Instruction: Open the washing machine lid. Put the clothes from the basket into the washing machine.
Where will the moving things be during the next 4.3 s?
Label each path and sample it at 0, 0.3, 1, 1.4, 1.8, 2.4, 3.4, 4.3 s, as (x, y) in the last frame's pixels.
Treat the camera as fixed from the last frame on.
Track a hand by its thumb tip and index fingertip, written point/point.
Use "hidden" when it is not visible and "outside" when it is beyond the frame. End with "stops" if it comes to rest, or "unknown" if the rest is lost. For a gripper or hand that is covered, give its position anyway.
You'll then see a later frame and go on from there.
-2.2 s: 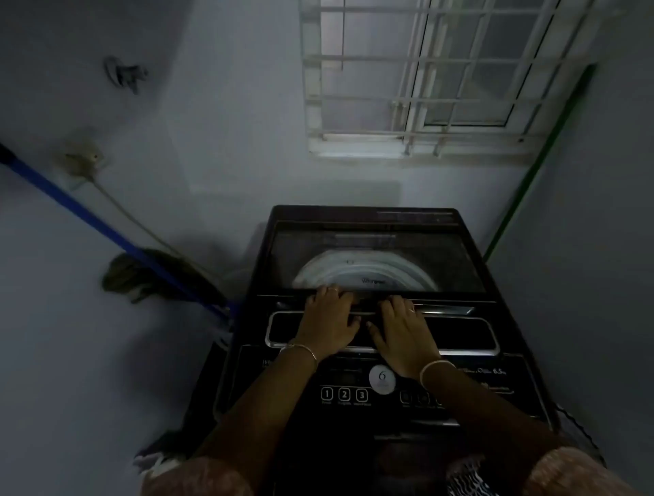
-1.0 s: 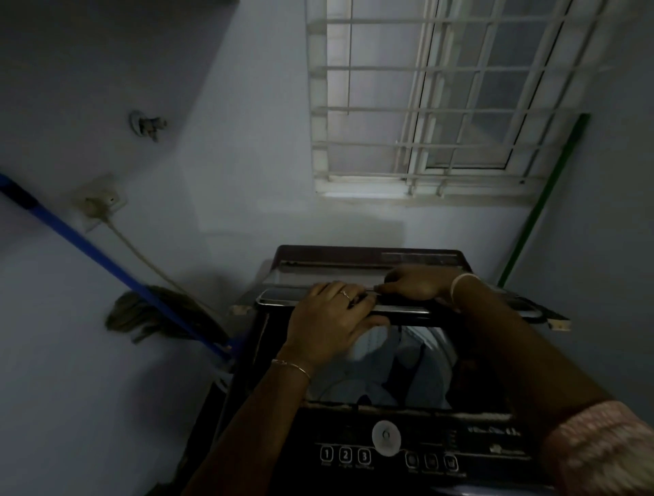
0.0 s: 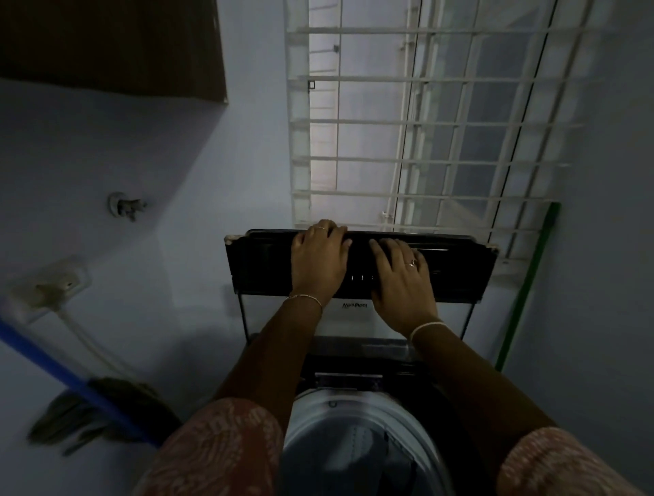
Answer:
black-framed glass washing machine lid: (356, 305) (355, 298) (353, 294) (353, 294) (355, 289) (362, 285) stops
left hand: (346, 237)/(342, 225) (346, 264)/(341, 225) (344, 261)/(339, 221) (346, 262)/(338, 221) (356, 282)/(337, 240) (408, 460)/(393, 411) outside outside
right hand: (375, 290)/(377, 246) (364, 266)/(372, 226) (359, 261)/(368, 220) (363, 263)/(367, 221) (371, 285)/(374, 244) (407, 469)/(411, 429) outside outside

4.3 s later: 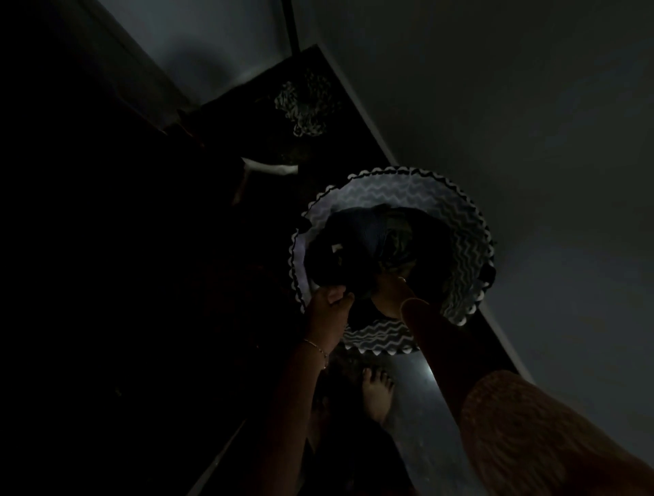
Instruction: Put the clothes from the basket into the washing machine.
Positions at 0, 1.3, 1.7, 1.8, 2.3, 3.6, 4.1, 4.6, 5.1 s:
blue striped garment: (356, 251) (505, 421) (479, 472) hidden hidden hidden hidden hidden hidden
left hand: (347, 299)/(342, 291) (386, 311)/(423, 278) unknown
right hand: (369, 290)/(365, 276) outside outside/(580, 267) outside/(624, 210) unknown

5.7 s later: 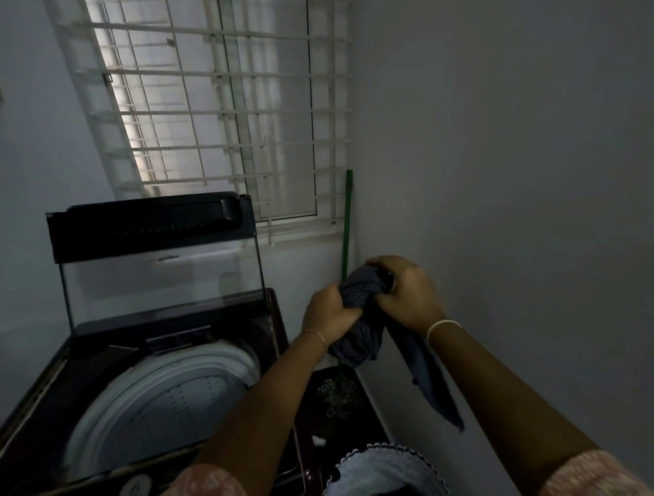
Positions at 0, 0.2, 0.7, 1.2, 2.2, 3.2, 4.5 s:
blue striped garment: (366, 309) (363, 297) (371, 282) (369, 294) (355, 276) (184, 326) (190, 414)
left hand: (359, 307)/(352, 291) (350, 288)/(342, 280) (347, 267)/(358, 276) (353, 297)/(359, 296) (342, 278)/(355, 274) (174, 333)/(164, 323) (168, 402)/(179, 403)
right hand: (376, 291)/(366, 259) (380, 275)/(381, 260) (414, 291)/(371, 292) (405, 294)/(367, 289) (397, 299)/(370, 298) (235, 312)/(209, 312) (207, 391)/(195, 398)

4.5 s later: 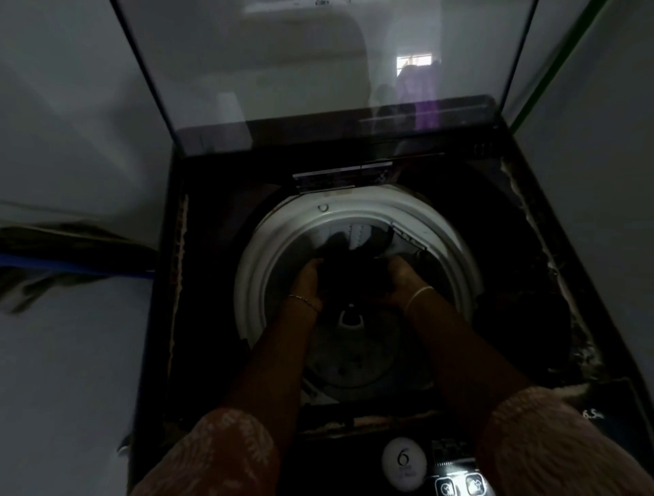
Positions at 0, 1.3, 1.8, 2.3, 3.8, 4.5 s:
blue striped garment: (354, 276) (449, 319) stops
olive green garment: hidden hidden hidden (531, 407) (641, 403) outside
left hand: (325, 259)/(338, 262) outside (636, 388)/(626, 385) (529, 400)/(541, 404) (636, 407)/(580, 377) outside
right hand: (381, 257)/(365, 263) outside outside (538, 409)/(534, 400) outside outside

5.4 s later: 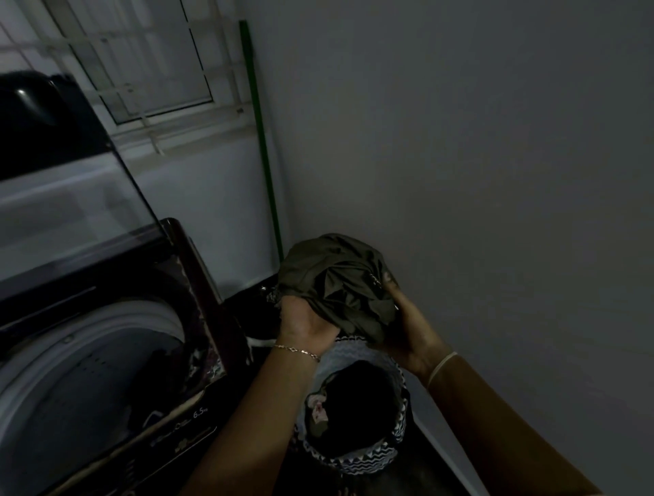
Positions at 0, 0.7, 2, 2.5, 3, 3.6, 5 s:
olive green garment: (339, 283) (370, 271) (72, 342) (59, 407) (60, 417) hidden hidden
left hand: (307, 266)/(337, 264) (308, 277)/(308, 257) (14, 339)/(45, 332) outside/(33, 389) (11, 409)/(18, 407) (75, 354)/(102, 339) unknown
right hand: (382, 274)/(355, 280) (383, 275)/(370, 269) (59, 302)/(87, 300) (98, 368)/(77, 374) (80, 376)/(89, 391) (135, 323)/(115, 325) (363, 387)/(363, 393)

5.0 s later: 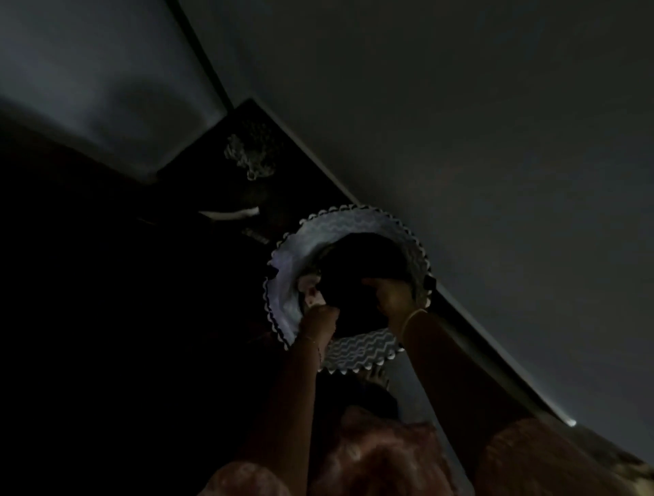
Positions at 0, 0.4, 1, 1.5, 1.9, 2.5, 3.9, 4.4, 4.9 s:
black garment: (360, 274) (361, 273) (363, 273) (353, 264) (373, 289) (359, 363) hidden hidden hidden

